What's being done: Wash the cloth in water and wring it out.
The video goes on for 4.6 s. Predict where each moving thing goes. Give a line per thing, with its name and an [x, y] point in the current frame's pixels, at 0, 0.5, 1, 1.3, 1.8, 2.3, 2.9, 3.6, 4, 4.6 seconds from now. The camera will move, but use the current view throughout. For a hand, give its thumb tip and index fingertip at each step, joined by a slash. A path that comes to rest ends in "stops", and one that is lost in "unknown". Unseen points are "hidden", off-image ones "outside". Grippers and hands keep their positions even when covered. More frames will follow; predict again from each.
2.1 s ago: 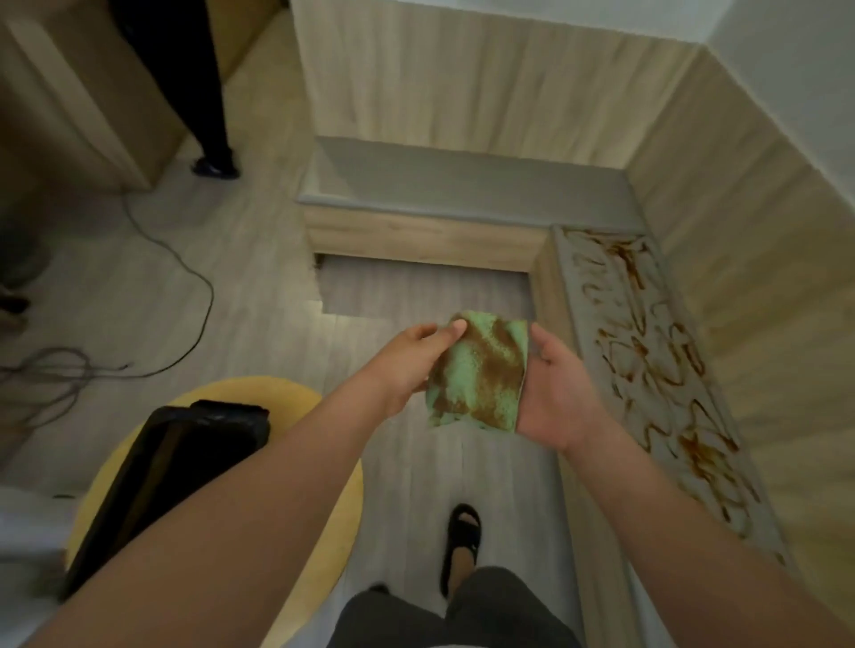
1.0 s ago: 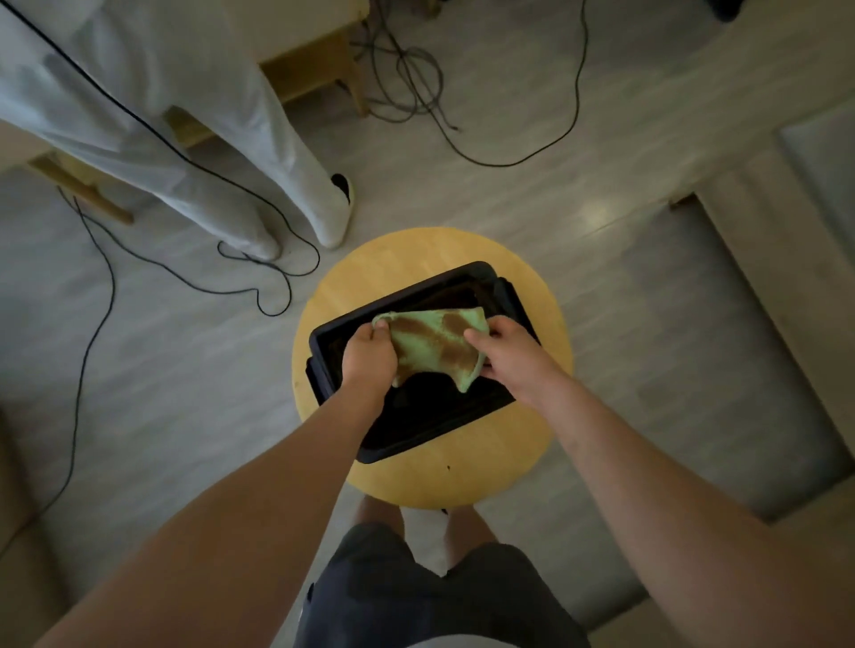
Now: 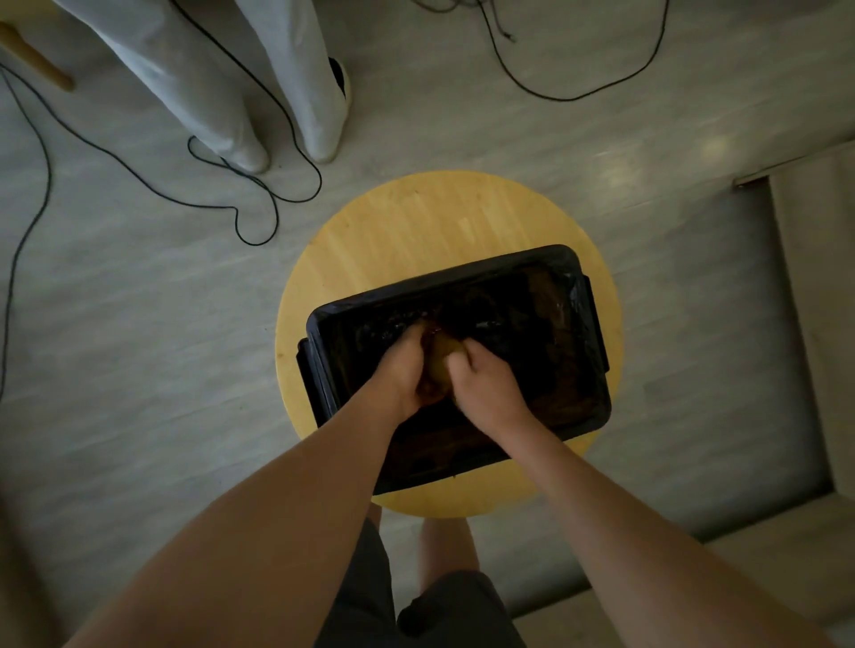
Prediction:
green cleaning cloth: [442, 358] [451, 358] [417, 359] [444, 358] [447, 344] [442, 351] [460, 349] [440, 344] [455, 337] [455, 353]
left hand: [428, 319]/[448, 334] [438, 316]/[457, 337] [426, 328]/[446, 345] [430, 348]/[450, 339] [415, 315]/[429, 325] [416, 312]/[452, 328] [413, 340]/[400, 319] [433, 340]/[450, 348] [424, 331]/[393, 331] [458, 348]/[475, 342]
right hand: [453, 348]/[445, 365] [468, 307]/[469, 330] [423, 334]/[421, 373] [454, 306]/[469, 322] [483, 322]/[487, 316] [466, 328]/[469, 331] [516, 334]/[509, 321] [432, 356]/[439, 393] [488, 321]/[508, 312] [465, 328]/[467, 359]

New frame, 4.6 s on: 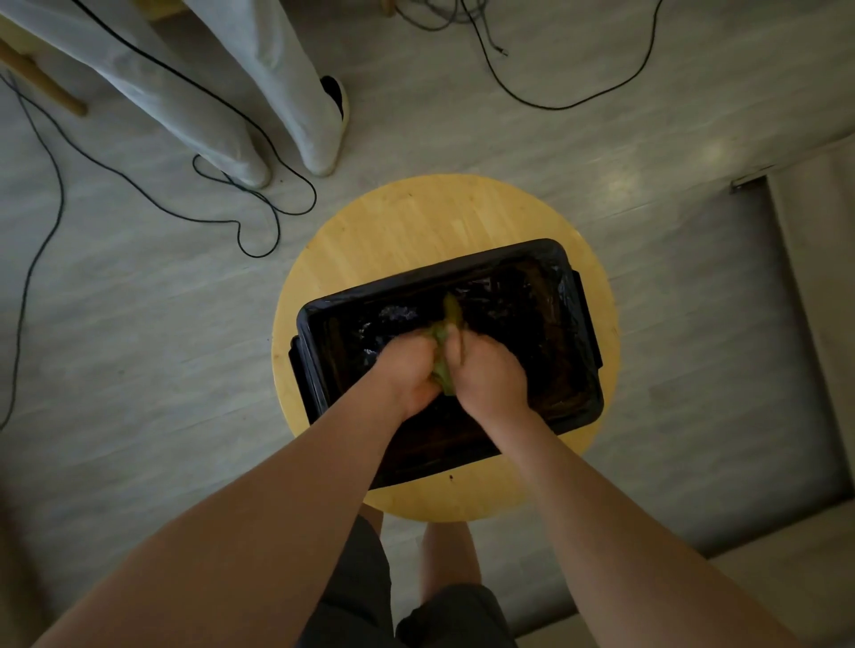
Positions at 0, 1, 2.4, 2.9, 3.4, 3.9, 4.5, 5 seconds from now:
green cleaning cloth: [445, 350] hidden [426, 358] [428, 357] [419, 372] [440, 343] [434, 366] [423, 378]
left hand: [447, 346]/[464, 340] [440, 342]/[454, 345] [420, 332]/[441, 339] [419, 349]/[439, 340] [428, 337]/[448, 350] [410, 346]/[414, 340] [428, 356]/[452, 350] [411, 344]/[426, 342]
right hand: [453, 325]/[457, 357] [431, 354]/[441, 380] [442, 346]/[439, 357] [442, 330]/[449, 341] [415, 346]/[411, 375] [475, 311]/[490, 320] [445, 332]/[450, 350] [429, 342]/[419, 369]

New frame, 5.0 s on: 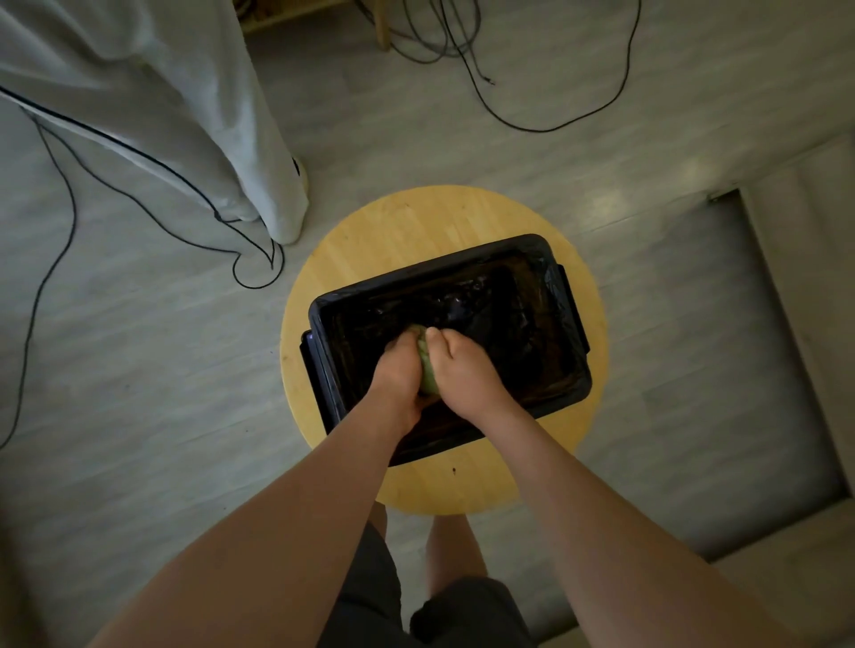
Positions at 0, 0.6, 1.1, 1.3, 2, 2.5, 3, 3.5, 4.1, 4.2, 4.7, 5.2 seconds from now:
green cleaning cloth: [426, 363] [461, 358] [470, 350] [463, 356] [474, 378] [479, 364] [476, 370] [473, 368] [470, 366] [478, 367] [483, 364] hidden
left hand: [415, 333]/[428, 333] [442, 313]/[477, 331] [469, 311]/[495, 337] [498, 343]/[503, 347] [473, 417]/[473, 404] [461, 367]/[461, 347] [504, 416]/[499, 409] [468, 373]/[465, 379] [499, 411]/[493, 405] [507, 422]/[491, 409] [459, 364]/[456, 376] [447, 354]/[451, 347]
right hand: [432, 328]/[423, 354] [475, 316]/[453, 322] [482, 309]/[453, 329] [475, 315]/[470, 323] [482, 385]/[469, 351] [486, 385]/[486, 382] [483, 377]/[467, 324] [494, 368]/[485, 357] [479, 377]/[466, 307] [486, 379]/[477, 326] [509, 372]/[512, 386] [491, 386]/[503, 382]

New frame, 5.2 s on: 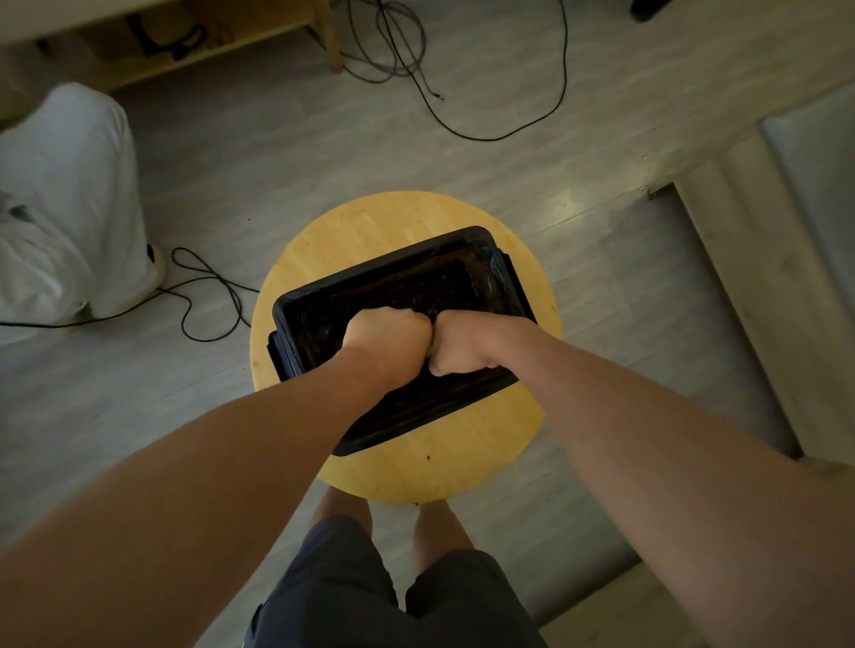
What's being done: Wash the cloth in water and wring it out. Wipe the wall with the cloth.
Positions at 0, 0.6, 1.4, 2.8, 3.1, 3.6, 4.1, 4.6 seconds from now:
green cleaning cloth: hidden hidden [449, 342] outside outside outside outside outside
left hand: [405, 338]/[409, 333] [413, 330]/[415, 325] [451, 380]/[423, 323] outside outside outside unknown
right hand: [448, 365]/[456, 357] [449, 374]/[456, 351] [494, 340]/[486, 330] outside outside outside outside outside

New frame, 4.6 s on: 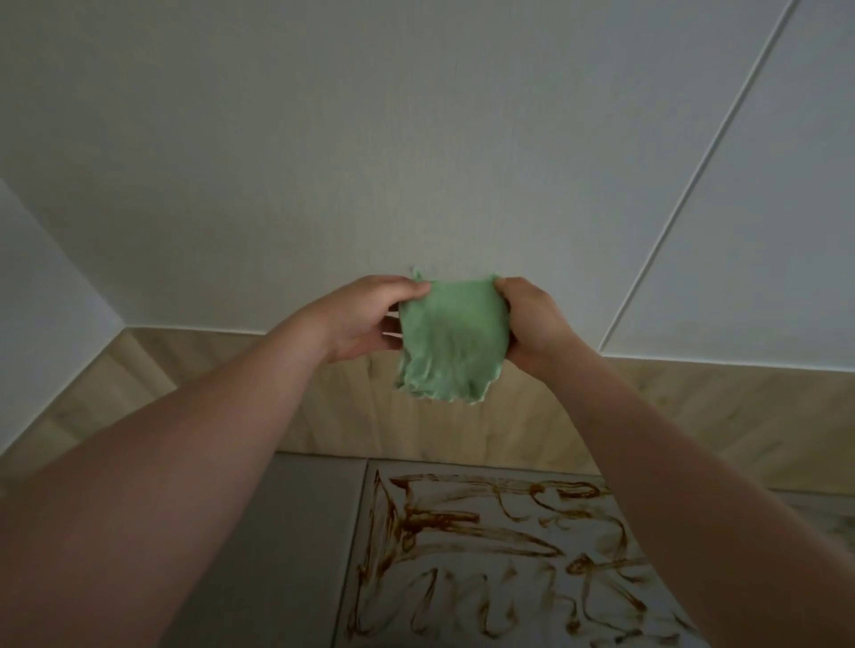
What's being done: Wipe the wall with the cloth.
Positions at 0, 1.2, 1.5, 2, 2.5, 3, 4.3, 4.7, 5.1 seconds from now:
green cleaning cloth: [452, 337] [483, 393] [497, 432] [426, 386] [422, 384] [427, 423] [455, 427] [408, 395] [445, 376]
left hand: [429, 288]/[440, 300] [465, 340]/[453, 337] [435, 373]/[441, 359] [385, 374]/[414, 345] [379, 364]/[412, 339] [393, 362]/[409, 342] [388, 375]/[410, 340] [384, 380]/[413, 340] [367, 377]/[407, 343]
right hand: [496, 280]/[481, 288] [514, 369]/[476, 370] [527, 417]/[497, 410] [440, 375]/[431, 385] [430, 372]/[420, 372] [450, 413]/[438, 421] [475, 416]/[460, 421] [402, 375]/[411, 386] [460, 379]/[459, 368]

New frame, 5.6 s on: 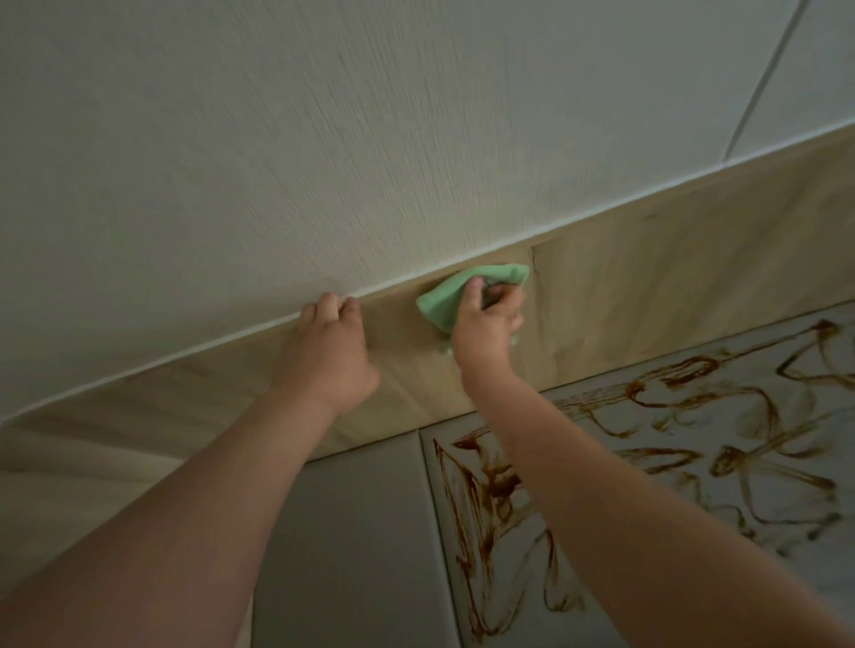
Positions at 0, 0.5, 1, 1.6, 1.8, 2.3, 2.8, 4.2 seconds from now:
green cleaning cloth: [465, 297] [571, 290] [623, 258] [779, 194] [750, 259] [607, 370] [687, 307] [761, 202]
left hand: [353, 356]/[350, 305] [550, 251]/[562, 233] [585, 215]/[631, 163] [681, 211]/[742, 148] [682, 220]/[748, 151] [660, 220]/[724, 160] [675, 220]/[734, 155] [668, 214]/[730, 150]
right hand: [473, 281]/[482, 292] [564, 265]/[592, 288] [593, 280]/[593, 251] [731, 196]/[786, 183] [736, 252]/[751, 261] [620, 363]/[589, 377] [673, 306]/[684, 314] [742, 189]/[772, 201]

